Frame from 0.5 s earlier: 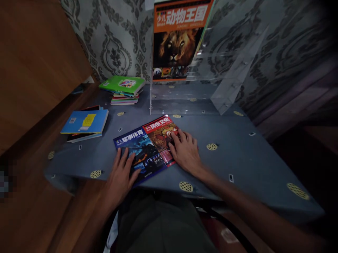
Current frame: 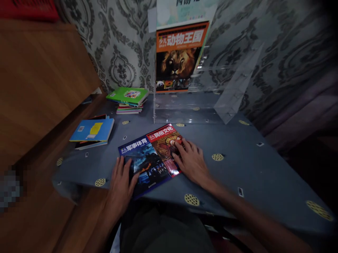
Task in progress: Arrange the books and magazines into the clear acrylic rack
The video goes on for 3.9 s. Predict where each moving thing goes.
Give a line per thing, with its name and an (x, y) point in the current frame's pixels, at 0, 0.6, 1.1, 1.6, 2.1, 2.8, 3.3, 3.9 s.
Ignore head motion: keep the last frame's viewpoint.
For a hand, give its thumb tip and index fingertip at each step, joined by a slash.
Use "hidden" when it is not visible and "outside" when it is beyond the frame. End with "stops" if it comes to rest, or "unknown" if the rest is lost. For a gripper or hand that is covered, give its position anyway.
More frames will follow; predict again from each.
dark blue military book: (143, 165) (144, 165) (146, 159) (168, 157) (167, 153) stops
red folk culture book: (170, 149) (177, 148) (176, 153) (183, 135) hidden hidden hidden hidden
left hand: (136, 173)/(132, 160) (129, 162)/(124, 154) (133, 156)/(126, 149) (156, 162)/(145, 150) (160, 159)/(146, 146) (158, 162)/(147, 146) (157, 161)/(148, 145) (158, 160)/(155, 149)
right hand: (174, 152)/(173, 142) (164, 160)/(162, 148) (179, 150)/(172, 145) (181, 148)/(175, 142) (179, 146)/(173, 141) (178, 146)/(173, 142) (178, 145)/(172, 142) (148, 138)/(142, 136)

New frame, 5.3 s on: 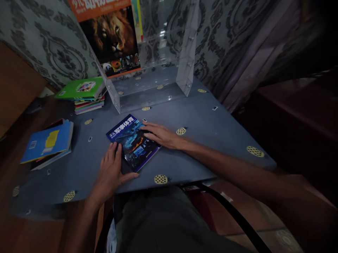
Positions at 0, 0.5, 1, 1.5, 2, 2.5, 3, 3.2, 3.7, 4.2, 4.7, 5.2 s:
dark blue military book: (134, 142) (136, 139) (135, 138) (132, 144) (129, 144) (126, 143) (98, 129) (100, 129) (99, 130) (101, 129) (97, 126) (97, 126)
red folk culture book: hidden hidden hidden hidden hidden hidden (133, 145) (133, 145) (134, 140) (136, 131) (136, 130) (141, 128)
left hand: (137, 171)/(122, 143) (156, 154)/(151, 136) (156, 151)/(162, 140) (126, 149)/(118, 136) (120, 149)/(112, 136) (112, 146)/(104, 133) (85, 131)/(80, 125) (87, 131)/(84, 124) (86, 130)/(86, 124) (88, 124)/(91, 117) (81, 129)/(84, 124) (66, 149)/(64, 139)
right hand: (144, 134)/(138, 128) (153, 116)/(146, 121) (153, 117)/(146, 122) (147, 134)/(141, 127) (143, 141)/(139, 136) (141, 140)/(139, 138) (141, 160)/(135, 141) (141, 168)/(132, 143) (133, 178)/(124, 165) (145, 147)/(138, 147) (143, 147)/(136, 144) (133, 150)/(128, 149)

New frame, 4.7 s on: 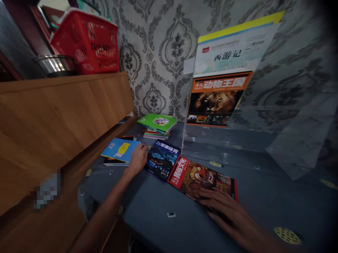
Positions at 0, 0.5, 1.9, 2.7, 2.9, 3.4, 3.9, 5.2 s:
red folk culture book: (201, 184) (209, 187) stops
light blue book with yellow heart: (121, 150) (121, 151) (181, 181) (178, 194) (178, 195) (178, 193) (180, 192) (176, 192)
left hand: (147, 151)/(149, 148) (129, 161)/(130, 152) (166, 145)/(162, 150) (162, 170)/(168, 164) (159, 171)/(166, 163) (165, 170)/(170, 165) (202, 244)/(215, 236) (160, 169)/(157, 158)
right hand: (208, 214)/(197, 202) (195, 210)/(186, 202) (192, 199)/(184, 182) (167, 189)/(160, 178) (167, 183)/(163, 171) (184, 170)/(180, 161) (182, 171)/(180, 160) (179, 186)/(180, 170)

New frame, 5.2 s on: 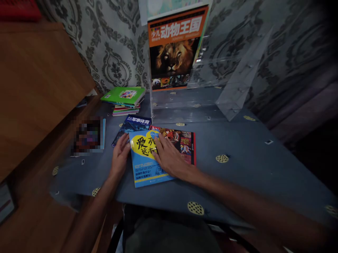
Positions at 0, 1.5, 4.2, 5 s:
light blue book with yellow heart: (151, 157) (152, 155) (144, 147) (146, 147)
left hand: (131, 142)/(129, 133) (141, 149)/(132, 136) (138, 158)/(133, 155) (140, 159)/(133, 152)
right hand: (152, 151)/(152, 137) (159, 146)/(159, 132) (164, 132)/(158, 130) (163, 154)/(162, 151)

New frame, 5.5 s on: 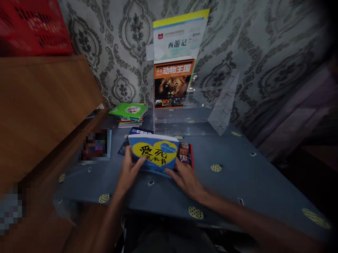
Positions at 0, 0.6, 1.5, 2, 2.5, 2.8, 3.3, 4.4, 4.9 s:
light blue book with yellow heart: (153, 155) (153, 156) (156, 155) (151, 157) (152, 154) (153, 140) (153, 133) (174, 95) (172, 102)
left hand: (144, 155)/(140, 147) (143, 151)/(140, 143) (148, 156)/(136, 149) (145, 163)/(135, 155) unknown
right hand: (165, 170)/(163, 159) (171, 158)/(167, 157) (173, 151)/(172, 153) (169, 170)/(166, 155) (170, 169)/(167, 152) (169, 153)/(164, 139) (169, 144)/(165, 134) (185, 104)/(183, 102) (182, 109)/(183, 110)

